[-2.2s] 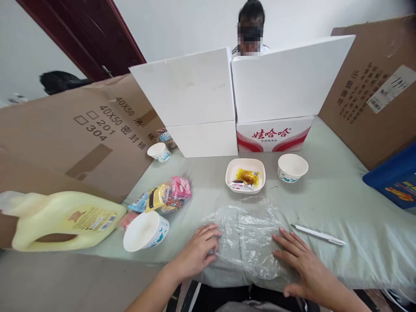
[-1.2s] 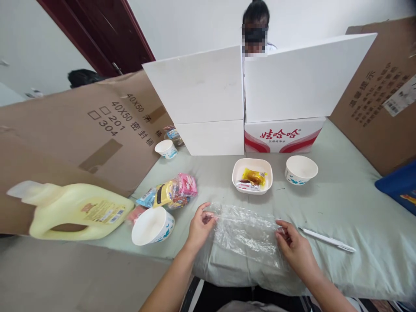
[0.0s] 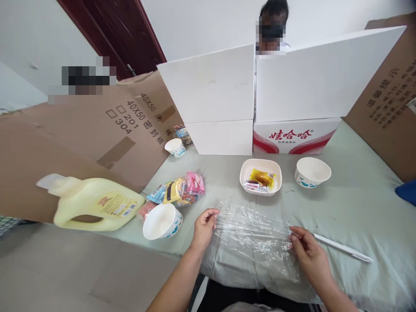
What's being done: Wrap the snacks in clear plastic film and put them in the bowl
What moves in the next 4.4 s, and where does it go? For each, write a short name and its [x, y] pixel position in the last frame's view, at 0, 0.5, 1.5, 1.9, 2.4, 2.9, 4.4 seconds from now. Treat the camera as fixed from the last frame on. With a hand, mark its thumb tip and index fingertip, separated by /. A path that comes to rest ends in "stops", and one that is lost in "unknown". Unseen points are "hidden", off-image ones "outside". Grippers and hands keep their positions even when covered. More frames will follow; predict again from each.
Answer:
clear plastic film: [254, 242] [257, 237] [258, 234] [261, 239] [262, 234] [261, 230] [261, 233]
left hand: [218, 214]/[218, 213] [225, 209]/[231, 200] [238, 232]/[236, 210] [222, 254]/[230, 244] [222, 236]/[224, 240] [228, 212]/[228, 213] [233, 226]/[232, 211]
right hand: [292, 235]/[290, 230] [293, 239]/[291, 231] [272, 253]/[275, 224] [298, 282]/[290, 260] [308, 261]/[301, 256] [298, 233]/[296, 231] [293, 279]/[292, 248]

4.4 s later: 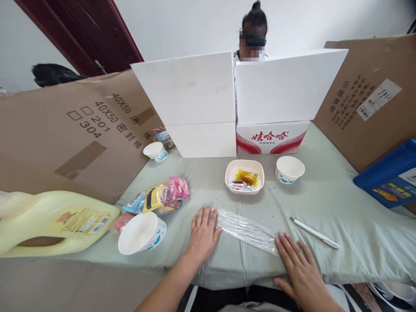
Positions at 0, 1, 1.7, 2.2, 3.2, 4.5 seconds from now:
left hand: [219, 227]/[219, 213] [254, 264]/[250, 232] [243, 225]/[246, 227] [249, 232]/[253, 222] [242, 235]/[254, 216] [250, 242]/[247, 243]
right hand: [277, 270]/[274, 241] [243, 212]/[240, 210] [243, 210]/[241, 207] [259, 266]/[250, 250] [256, 225]/[254, 226] [257, 240]/[252, 238]

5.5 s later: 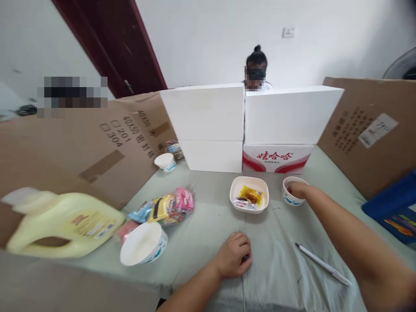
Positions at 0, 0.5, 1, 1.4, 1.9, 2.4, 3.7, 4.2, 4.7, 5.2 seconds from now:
clear plastic film: hidden hidden hidden [249, 267] [240, 265] [248, 264] [264, 273] [248, 270] [255, 249] [250, 272]
pink snack packet: [184, 199] [184, 199] [214, 202] [247, 260] [246, 260] [246, 259] [250, 265] [250, 270] [251, 262] [248, 264]
white utility knife: [323, 264] [323, 264] [309, 261] [297, 258] [268, 273] [262, 275] [318, 272] [315, 265] stops
left hand: [250, 261]/[250, 258] [206, 216]/[206, 205] [209, 211]/[212, 204] [250, 289]/[253, 270] [220, 264]/[217, 249] [247, 289]/[252, 271] [224, 255]/[223, 245] [229, 308]/[235, 304] [237, 257]/[238, 240] outside

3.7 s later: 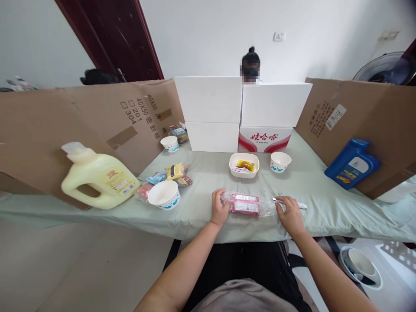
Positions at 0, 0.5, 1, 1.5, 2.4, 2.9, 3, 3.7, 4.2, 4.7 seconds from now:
clear plastic film: [255, 206] [244, 204] [248, 196] [245, 207] [250, 216] [252, 218] [257, 215] [253, 210] [249, 216] [239, 216]
pink snack packet: [245, 205] [246, 204] [245, 204] [243, 203] [247, 204] [250, 199] [255, 184] [242, 159] stops
left hand: [226, 199]/[225, 193] [232, 218]/[236, 216] [236, 201]/[236, 192] [229, 232]/[226, 232] [241, 212]/[245, 199] [241, 217]/[239, 193] [241, 217]/[240, 195] [241, 215]/[241, 206] [241, 212]/[240, 199] [218, 196]/[215, 186]
right hand: [277, 204]/[273, 201] [264, 207]/[259, 203] [259, 203]/[258, 196] [266, 224]/[262, 224] [252, 210]/[248, 200] [258, 207]/[248, 192] [259, 190]/[252, 177] [245, 156]/[246, 153] [249, 207]/[245, 197] [245, 211]/[247, 191]

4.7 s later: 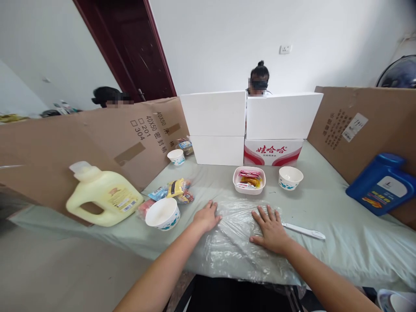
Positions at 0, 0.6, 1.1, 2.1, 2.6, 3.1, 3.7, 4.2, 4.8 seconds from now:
clear plastic film: [243, 243] [250, 240] [246, 237] [245, 229] [245, 231] [245, 231] [244, 229] [247, 230] [243, 231]
left hand: [220, 216]/[217, 203] [202, 270]/[218, 261] [210, 235]/[213, 230] [239, 228]/[241, 220] [242, 246]/[246, 222] [209, 249]/[217, 241] [214, 217]/[217, 214] [218, 212]/[218, 210] [218, 222]/[218, 214]
right hand: [250, 236]/[252, 212] [296, 275]/[284, 259] [283, 250]/[279, 244] [277, 228]/[274, 220] [251, 239]/[250, 219] [275, 261]/[268, 253] [274, 232]/[273, 229] [274, 227]/[274, 227] [266, 266]/[265, 243]

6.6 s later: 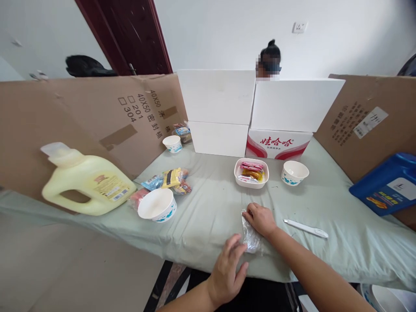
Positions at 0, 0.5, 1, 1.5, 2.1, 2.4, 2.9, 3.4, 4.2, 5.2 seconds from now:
clear plastic film: [251, 234] [254, 233] [253, 231] [250, 227] [250, 229] [246, 231] [294, 170] hidden hidden hidden
white utility knife: [306, 228] [306, 228] [306, 228] [306, 228] [306, 228] [306, 228] [306, 228] [306, 228] [303, 230] [277, 224]
film-wrapped yellow snack packet: [174, 177] [174, 177] [174, 177] [174, 177] [174, 177] [174, 177] [174, 177] [174, 177] [177, 175] [247, 219]
left hand: [242, 263]/[250, 247] [246, 233]/[252, 234] [247, 235]/[255, 230] [240, 231]/[249, 213] [246, 231]/[249, 223] [237, 227]/[243, 220] [236, 228]/[242, 220] [238, 231]/[243, 222] [176, 188]/[182, 178] [236, 209]/[239, 205]
right hand: [245, 212]/[249, 213] [257, 216]/[256, 212] [261, 262]/[253, 251] [256, 222]/[251, 217] [258, 225]/[251, 213] [242, 250]/[242, 222] [298, 173]/[291, 172] unknown

